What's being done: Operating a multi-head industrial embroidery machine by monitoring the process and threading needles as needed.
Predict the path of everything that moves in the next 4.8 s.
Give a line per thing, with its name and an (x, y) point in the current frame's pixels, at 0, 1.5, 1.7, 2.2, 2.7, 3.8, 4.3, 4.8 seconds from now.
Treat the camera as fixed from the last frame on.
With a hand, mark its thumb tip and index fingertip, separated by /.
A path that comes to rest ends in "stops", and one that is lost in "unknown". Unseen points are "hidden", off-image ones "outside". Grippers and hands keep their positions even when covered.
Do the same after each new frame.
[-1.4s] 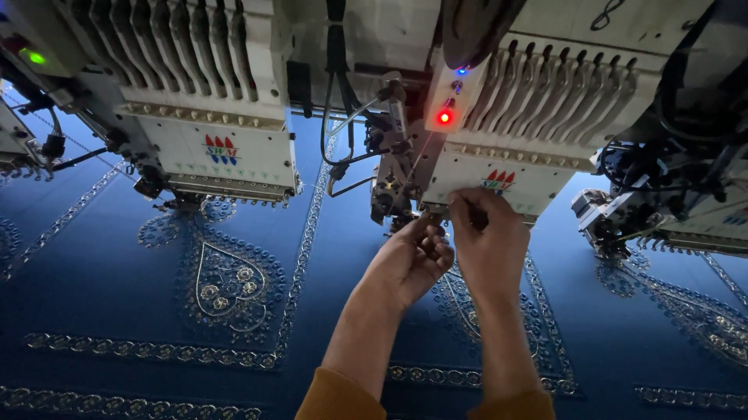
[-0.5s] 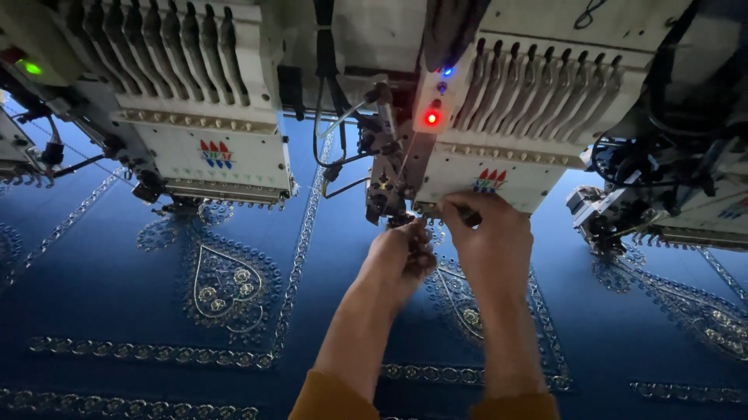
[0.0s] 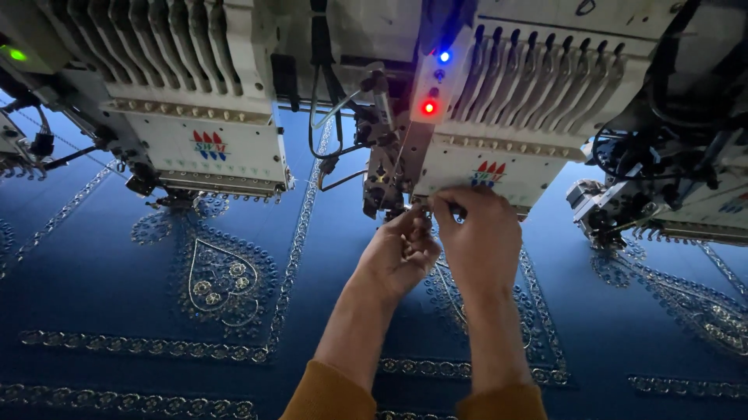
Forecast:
thin embroidery thread: (425, 205) (426, 206) (425, 206) (421, 251) (425, 236) (424, 236) (424, 233) (419, 236)
left hand: (419, 206)/(418, 214) (418, 207)/(416, 219) (419, 210)/(417, 221) (439, 276)/(415, 283) (426, 244)/(419, 254) (415, 212)/(427, 262) (418, 212)/(424, 256) (396, 238)/(414, 230)
right hand: (441, 194)/(437, 199) (435, 197)/(435, 198) (430, 201)/(433, 201) (443, 258)/(435, 253) (444, 291)/(433, 229) (433, 235)/(426, 233) (438, 235)/(430, 230) (431, 239)/(424, 232)

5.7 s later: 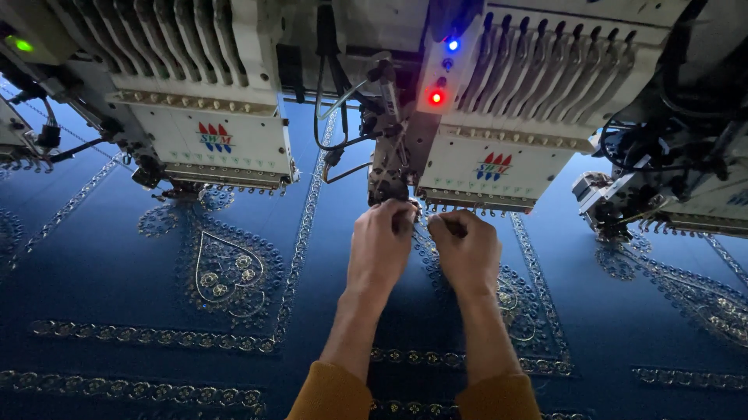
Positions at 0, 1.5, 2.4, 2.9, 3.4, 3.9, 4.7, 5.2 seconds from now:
right hand: (433, 219)/(433, 219) (427, 229)/(422, 227) (429, 224)/(423, 224) (425, 221)/(417, 218) (428, 223)/(421, 220) (427, 226)/(422, 223) (433, 216)/(433, 214) (431, 217)/(431, 214)

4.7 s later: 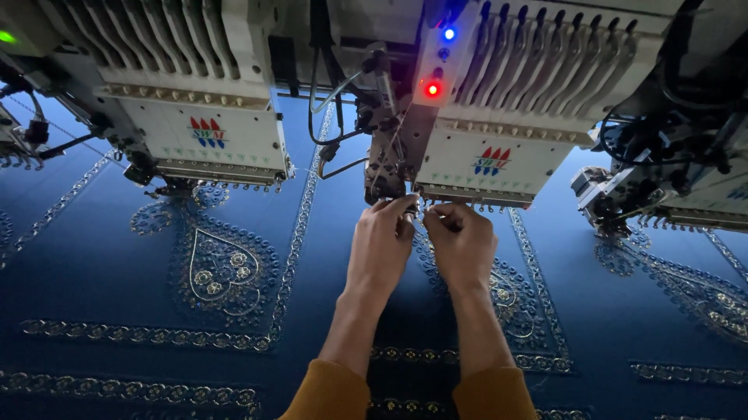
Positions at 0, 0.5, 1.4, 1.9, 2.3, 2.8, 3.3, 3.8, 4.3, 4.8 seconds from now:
thin embroidery thread: (422, 213) (422, 211) (420, 212) (420, 212) (421, 213) (423, 207) (421, 205) (420, 201) (419, 214) (358, 209)
left hand: (402, 216)/(417, 195) (403, 217)/(416, 193) (403, 219)/(417, 193) (403, 218)/(418, 194) (402, 218)/(418, 194) (407, 215)/(420, 194) (410, 211)/(420, 197) (415, 206)/(418, 197) (399, 214)/(405, 224) (219, 237)/(224, 229)
right hand: (431, 210)/(431, 208) (429, 211)/(429, 208) (430, 209)/(430, 207) (429, 210)/(430, 207) (431, 210)/(432, 206) (431, 205)/(431, 204) (429, 205)/(430, 202) (429, 204)/(433, 200) (451, 216)/(435, 207) (433, 224)/(427, 203)

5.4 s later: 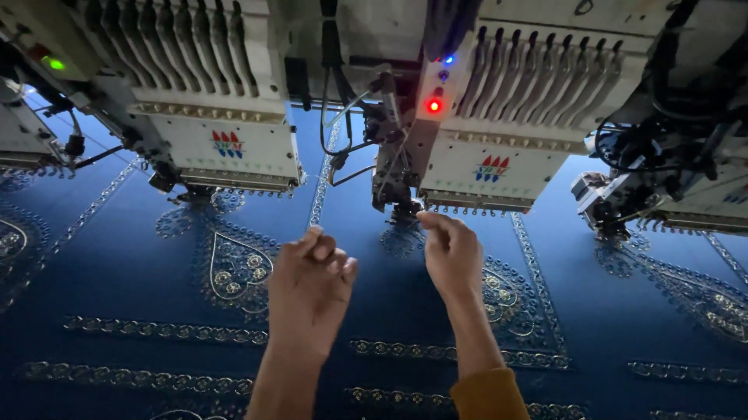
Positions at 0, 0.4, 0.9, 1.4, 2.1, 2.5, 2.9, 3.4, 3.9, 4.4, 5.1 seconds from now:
thin embroidery thread: (367, 223) (373, 223) (407, 236) (420, 239) (419, 240) (425, 251) (456, 247) (441, 247) (433, 241) (438, 238) (400, 235)
left hand: (309, 238)/(313, 244) (318, 239)/(313, 250) (383, 272)/(383, 275) (405, 280)/(404, 285) (410, 292)/(413, 293) (410, 311)/(417, 309) (412, 324)/(419, 320) (419, 305)/(418, 302) (392, 280)/(395, 280) (393, 279)/(393, 278) (385, 266)/(375, 273)
right hand: (429, 230)/(419, 215) (438, 228)/(433, 209) (431, 226)/(430, 212) (429, 231)/(431, 218) (431, 234)/(435, 209) (439, 229)/(434, 229) (493, 216)/(491, 212) (469, 217)/(461, 222) (467, 214)/(460, 221) (479, 215)/(473, 218) (469, 232)/(458, 225)

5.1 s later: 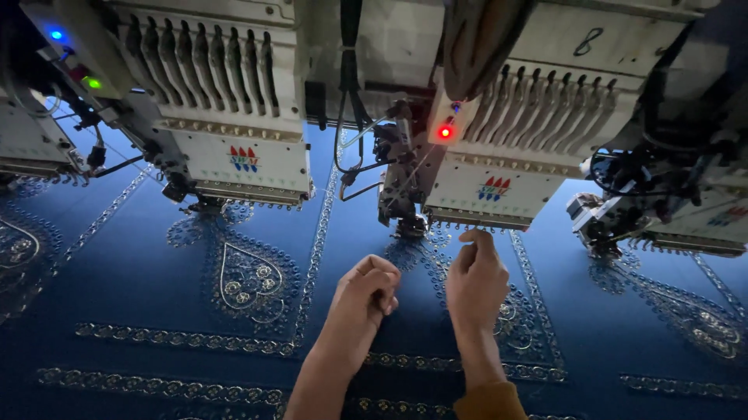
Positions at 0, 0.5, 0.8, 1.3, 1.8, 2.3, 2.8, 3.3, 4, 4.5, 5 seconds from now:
left hand: (394, 280)/(385, 287) (394, 282)/(394, 294) (391, 377)/(420, 382) unknown
right hand: (473, 248)/(462, 241) (461, 298)/(443, 302) outside unknown

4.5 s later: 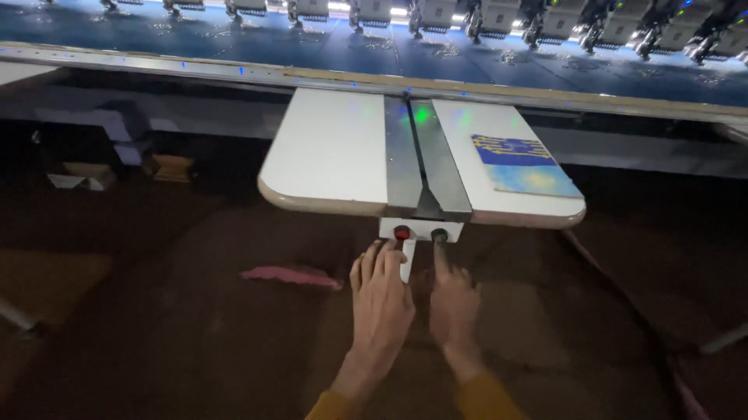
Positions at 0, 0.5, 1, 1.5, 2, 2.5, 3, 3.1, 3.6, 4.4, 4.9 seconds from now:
left hand: (395, 280)/(404, 266) (343, 210)/(333, 173) (332, 174)/(319, 136) (325, 162)/(315, 133) (330, 166)/(321, 146) (361, 199)/(348, 190) (467, 115)/(464, 108) (466, 115)/(463, 110) (462, 119)/(464, 120) (467, 123)/(465, 126) (465, 129)/(466, 130)
right hand: (434, 281)/(439, 242) (422, 193)/(429, 168) (381, 180)/(392, 159) (354, 169)/(364, 158) (349, 161)/(356, 151) (366, 198)/(373, 195) (467, 125)/(478, 116) (470, 124)/(479, 115) (472, 123)/(475, 119) (485, 120)/(481, 114) (471, 124)/(467, 121)

